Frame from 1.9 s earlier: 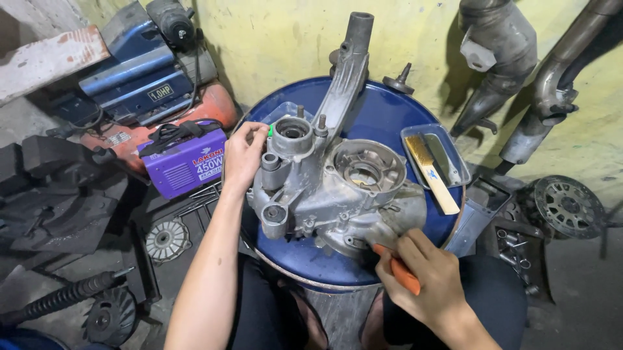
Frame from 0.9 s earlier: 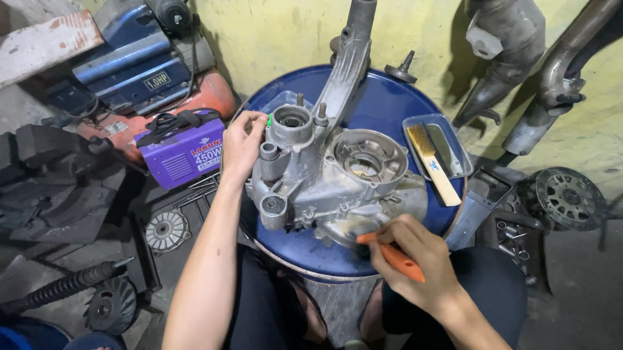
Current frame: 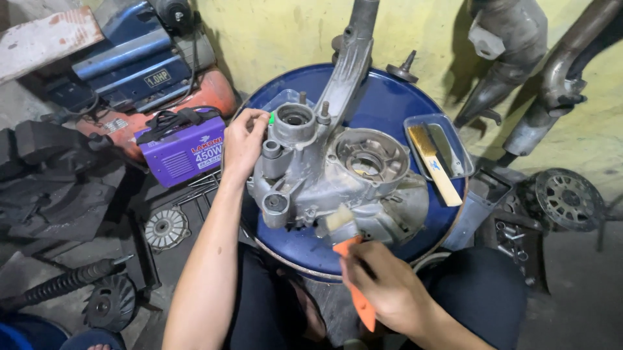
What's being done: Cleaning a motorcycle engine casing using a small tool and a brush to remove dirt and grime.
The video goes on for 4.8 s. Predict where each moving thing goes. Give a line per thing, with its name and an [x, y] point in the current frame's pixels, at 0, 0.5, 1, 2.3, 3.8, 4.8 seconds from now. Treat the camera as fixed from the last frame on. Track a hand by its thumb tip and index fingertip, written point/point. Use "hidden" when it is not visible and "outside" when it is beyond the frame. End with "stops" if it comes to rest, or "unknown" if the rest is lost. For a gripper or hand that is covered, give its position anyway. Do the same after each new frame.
orange-handled paintbrush: [351, 264] [353, 261] [348, 271] [406, 242] [401, 243] [400, 244]
right hand: [348, 267]/[349, 262] [344, 267]/[347, 252] [349, 264]/[340, 268] [401, 223]/[410, 242] [395, 226]/[406, 242] [391, 229]/[401, 246]

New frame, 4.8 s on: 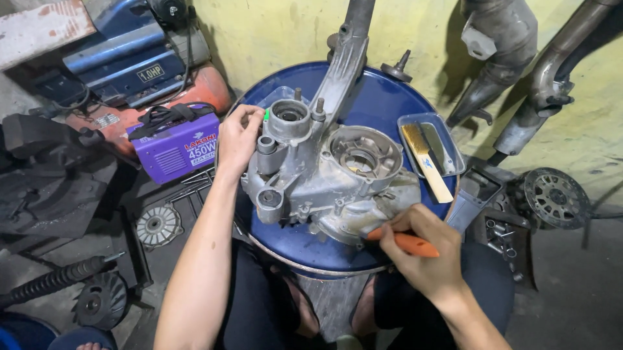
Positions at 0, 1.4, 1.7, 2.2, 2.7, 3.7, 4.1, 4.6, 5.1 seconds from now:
orange-handled paintbrush: [391, 238] [398, 225] [410, 241] [411, 239] [418, 240] [413, 221] [415, 222] [396, 239] [386, 234]
right hand: [383, 224]/[393, 240] [386, 223]/[397, 219] [401, 234]/[419, 244] [397, 230]/[406, 244] [414, 227]/[423, 244] [404, 219]/[415, 212] [407, 216]/[416, 215] [390, 230]/[402, 241] [372, 232]/[389, 237]

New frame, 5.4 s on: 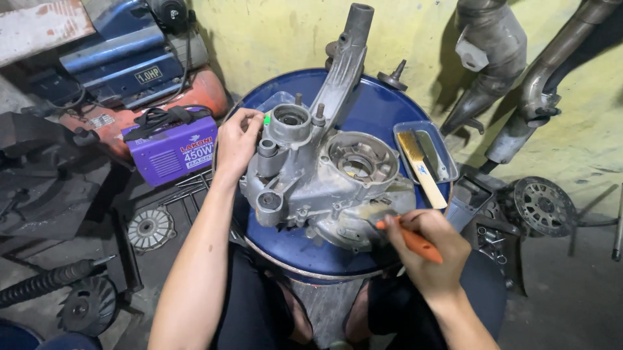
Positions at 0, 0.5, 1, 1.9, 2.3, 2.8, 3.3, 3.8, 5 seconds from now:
orange-handled paintbrush: [397, 231] [391, 236] [389, 233] [388, 235] [385, 238] [386, 237] [376, 244] [378, 244] [386, 234]
right hand: [391, 220]/[402, 228] [386, 224]/[399, 240] [387, 226]/[396, 241] [384, 232]/[389, 244] [381, 231]/[392, 240] [382, 229]/[390, 241] [370, 239]/[381, 251] [368, 237]/[381, 247] [371, 236]/[378, 224]

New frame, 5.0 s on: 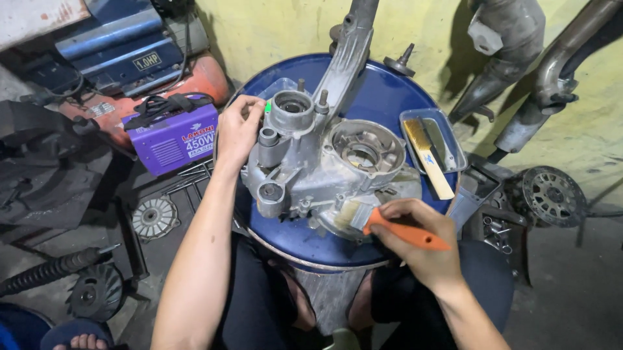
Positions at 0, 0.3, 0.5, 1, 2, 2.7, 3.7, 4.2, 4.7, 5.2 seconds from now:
orange-handled paintbrush: [390, 226] [397, 226] [394, 222] [392, 223] [393, 222] [376, 241] [375, 236] [401, 224] [418, 234] [415, 234]
right hand: [374, 228]/[383, 216] [384, 224]/[388, 213] [378, 228]/[384, 215] [377, 225]/[377, 213] [366, 223]/[374, 207] [365, 242]/[355, 224] [362, 234]/[358, 219] [384, 220]/[385, 210] [400, 220]/[400, 227] [402, 220]/[403, 237]

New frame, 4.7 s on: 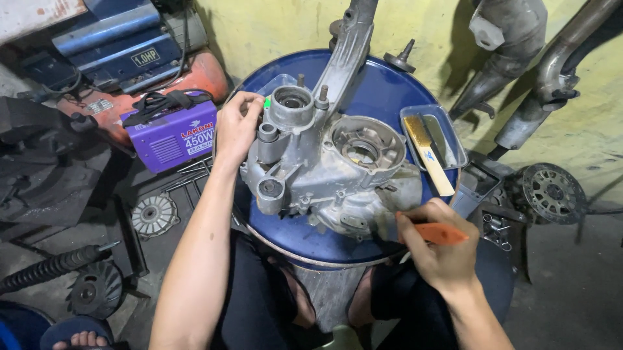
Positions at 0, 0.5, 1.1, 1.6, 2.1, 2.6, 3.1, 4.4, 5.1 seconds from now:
orange-handled paintbrush: [418, 230] [415, 231] [402, 236] [412, 230] [413, 231] [362, 250] [400, 238] [395, 222] [388, 227]
right hand: [400, 216]/[400, 224] [402, 217]/[403, 233] [386, 227]/[387, 232] [398, 220]/[398, 231] [403, 217]/[409, 239] [349, 255]/[345, 234] [384, 230]/[382, 227] [375, 228]/[375, 209] [375, 224]/[372, 210]

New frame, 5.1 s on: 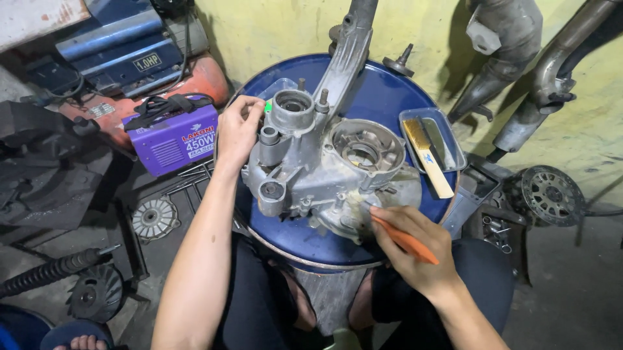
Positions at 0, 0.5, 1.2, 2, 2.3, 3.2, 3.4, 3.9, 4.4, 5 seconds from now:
orange-handled paintbrush: [387, 228] [381, 234] [376, 239] [370, 241] [378, 238] [380, 237] [376, 237] [377, 239] [381, 234] [384, 234]
right hand: [375, 225]/[372, 211] [374, 235]/[367, 216] [366, 240]/[362, 214] [357, 243]/[353, 220] [365, 237]/[360, 215] [364, 237]/[360, 219] [363, 240]/[355, 219] [365, 238]/[356, 219] [368, 236]/[363, 216] [374, 238]/[367, 218]

